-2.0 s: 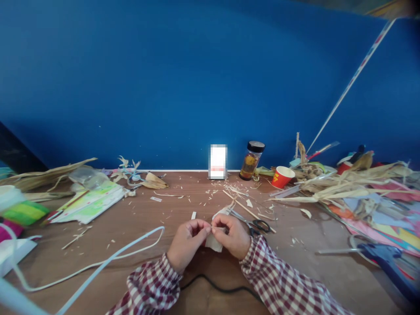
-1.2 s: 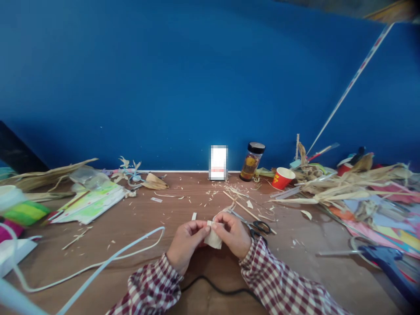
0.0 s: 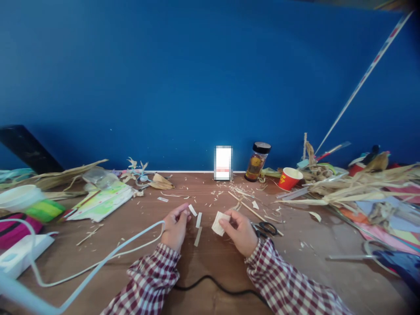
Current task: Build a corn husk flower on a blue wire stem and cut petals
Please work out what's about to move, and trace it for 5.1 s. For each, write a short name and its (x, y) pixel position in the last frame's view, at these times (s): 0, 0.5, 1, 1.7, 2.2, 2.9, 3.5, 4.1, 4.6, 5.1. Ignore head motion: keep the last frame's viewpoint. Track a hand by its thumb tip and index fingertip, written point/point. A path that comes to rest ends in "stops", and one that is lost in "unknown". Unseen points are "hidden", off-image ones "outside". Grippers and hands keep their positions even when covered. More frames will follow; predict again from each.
left hand: (190, 209)/(189, 205) (214, 222)/(211, 218) (214, 224)/(214, 222) (213, 222)/(210, 223) (213, 222)/(210, 225) (212, 223)/(211, 225) (213, 221)/(204, 215) (217, 226)/(209, 214) (215, 223)/(207, 216) (214, 223)/(207, 215)
right hand: (220, 220)/(221, 223) (220, 221)/(221, 221) (218, 222)/(217, 222) (219, 221)/(218, 221) (218, 221)/(220, 223) (218, 220)/(221, 223) (220, 221)/(228, 216) (220, 222)/(228, 218) (215, 228)/(222, 218) (218, 222)/(222, 219)

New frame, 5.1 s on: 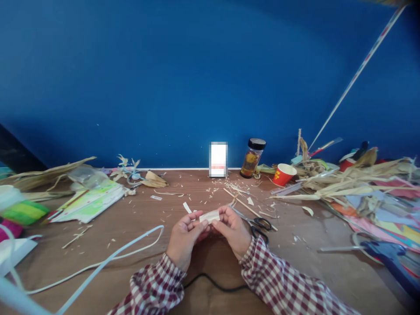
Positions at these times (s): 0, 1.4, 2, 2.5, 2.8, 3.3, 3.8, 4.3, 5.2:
wide pale corn husk piece: (209, 218) (212, 218) (212, 219) (206, 215) (206, 218) (200, 217) (194, 213) (194, 212) (185, 210)
black-handled scissors: (255, 223) (255, 223) (255, 223) (255, 223) (255, 223) (255, 223) (251, 223) (257, 227) (215, 236)
left hand: (208, 220)/(202, 212) (212, 225)/(206, 214) (212, 227)/(209, 219) (209, 222)/(204, 210) (211, 224)/(205, 209) (205, 218)/(203, 217) (200, 215)/(197, 214) (198, 215)/(195, 216) (186, 208)/(186, 210)
right hand: (212, 220)/(217, 216) (211, 223)/(217, 215) (211, 226)/(216, 216) (208, 228)/(213, 220) (208, 230)/(214, 220) (213, 224)/(212, 214) (261, 231)/(260, 228) (269, 232)/(265, 230) (226, 243)/(213, 241)

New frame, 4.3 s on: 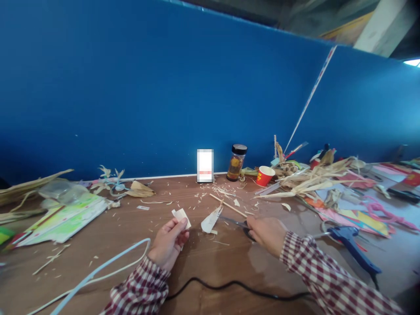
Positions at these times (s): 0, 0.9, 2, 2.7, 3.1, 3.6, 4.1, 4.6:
wide pale corn husk piece: (182, 219) (173, 217) (173, 217) (172, 216) (173, 217) (178, 217) (182, 219) (191, 224)
black-handled scissors: (241, 226) (202, 238) (204, 238) (206, 236) (210, 227) (219, 218) (222, 218) (217, 211)
left hand: (187, 220)/(184, 222) (175, 215)/(175, 217) (175, 216)/(174, 216) (175, 215)/(174, 213) (176, 215)/(175, 213) (180, 217)/(178, 216) (186, 220)/(183, 219) (194, 223)/(191, 226)
right hand: (253, 230)/(250, 228) (213, 244)/(201, 244) (216, 240)/(203, 244) (215, 234)/(205, 243) (215, 227)/(207, 232) (223, 224)/(221, 214) (226, 228)/(225, 221) (216, 221)/(217, 220)

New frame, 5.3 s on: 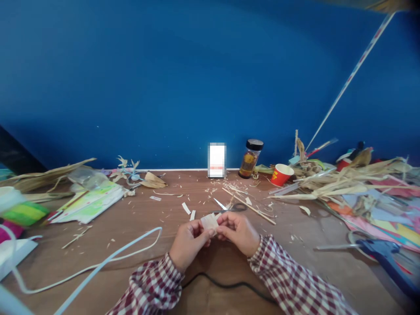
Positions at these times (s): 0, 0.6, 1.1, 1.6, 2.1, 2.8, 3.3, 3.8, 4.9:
wide pale corn husk piece: (209, 223) (211, 230) (230, 266) (214, 223) (214, 224) (216, 223) stops
left hand: (215, 230)/(211, 234) (216, 236)/(213, 242) (227, 262)/(232, 262) (210, 223)/(208, 224) (209, 222)/(208, 221) (212, 225)/(212, 224) (211, 225)/(210, 226) (212, 226)/(207, 228) (215, 229)/(208, 218)
right hand: (215, 229)/(218, 225) (225, 216)/(223, 217) (224, 214)/(219, 210) (222, 227)/(215, 214) (218, 231)/(214, 228) (219, 223)/(219, 223) (218, 224)/(219, 223) (217, 224)/(219, 223) (219, 224)/(227, 216)

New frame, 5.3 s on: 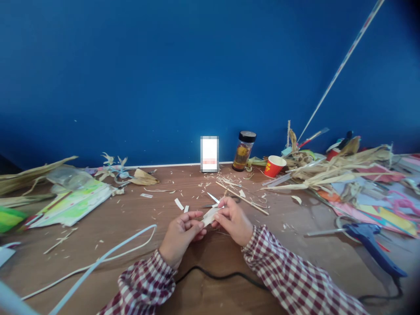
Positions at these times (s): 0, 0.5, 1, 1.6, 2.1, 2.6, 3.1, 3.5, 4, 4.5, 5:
wide pale corn husk piece: (209, 218) (209, 224) (210, 226) (210, 228) (210, 229) (209, 229) (187, 211) (184, 209) (184, 209) (184, 208) (177, 205)
black-handled scissors: (222, 202) (222, 202) (222, 202) (222, 202) (222, 202) (222, 202) (223, 204) (223, 201) (227, 189) (228, 198) (214, 225)
left hand: (207, 222)/(202, 214) (208, 222)/(206, 217) (212, 231)/(209, 218) (214, 232)/(209, 219) (215, 234)/(211, 220) (213, 232)/(210, 217) (193, 212)/(188, 211) (190, 208)/(186, 208) (190, 209)/(185, 207) (189, 209)/(186, 208) (182, 207)/(180, 207)
right hand: (215, 215)/(219, 208) (213, 220)/(218, 211) (213, 219)/(218, 211) (211, 221)/(215, 210) (211, 222)/(215, 210) (219, 208)/(220, 201) (227, 215)/(229, 212) (229, 212)/(228, 212) (233, 194)/(230, 196) (226, 203)/(225, 194) (214, 239)/(205, 227)

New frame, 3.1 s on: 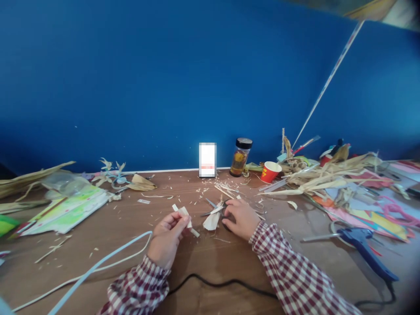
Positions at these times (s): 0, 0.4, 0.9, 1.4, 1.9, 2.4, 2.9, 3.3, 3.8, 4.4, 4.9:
wide pale corn husk piece: (185, 217) (182, 215) (182, 215) (182, 214) (175, 211) (173, 212) (175, 211) (178, 212) (177, 212) (173, 212) (181, 214)
black-handled scissors: (220, 209) (220, 206) (225, 195) (225, 204) (212, 231) (209, 238) (210, 237) (211, 236) (213, 236) (214, 236) (223, 213)
left hand: (191, 217)/(186, 217) (188, 214)/(184, 214) (188, 215)/(183, 213) (187, 215)/(184, 214) (180, 213)/(178, 213) (179, 213)/(177, 215) (180, 212)/(177, 215) (184, 212)/(180, 216) (184, 213)/(180, 217) (181, 211)/(177, 215) (185, 214)/(181, 215)
right hand: (225, 220)/(226, 218) (226, 217)/(226, 218) (231, 200)/(227, 202) (224, 208)/(223, 199) (212, 245)/(203, 233) (215, 242)/(201, 249) (216, 239)/(202, 249) (215, 235)/(202, 248) (215, 232)/(206, 248) (215, 238)/(207, 237) (221, 225)/(223, 202)

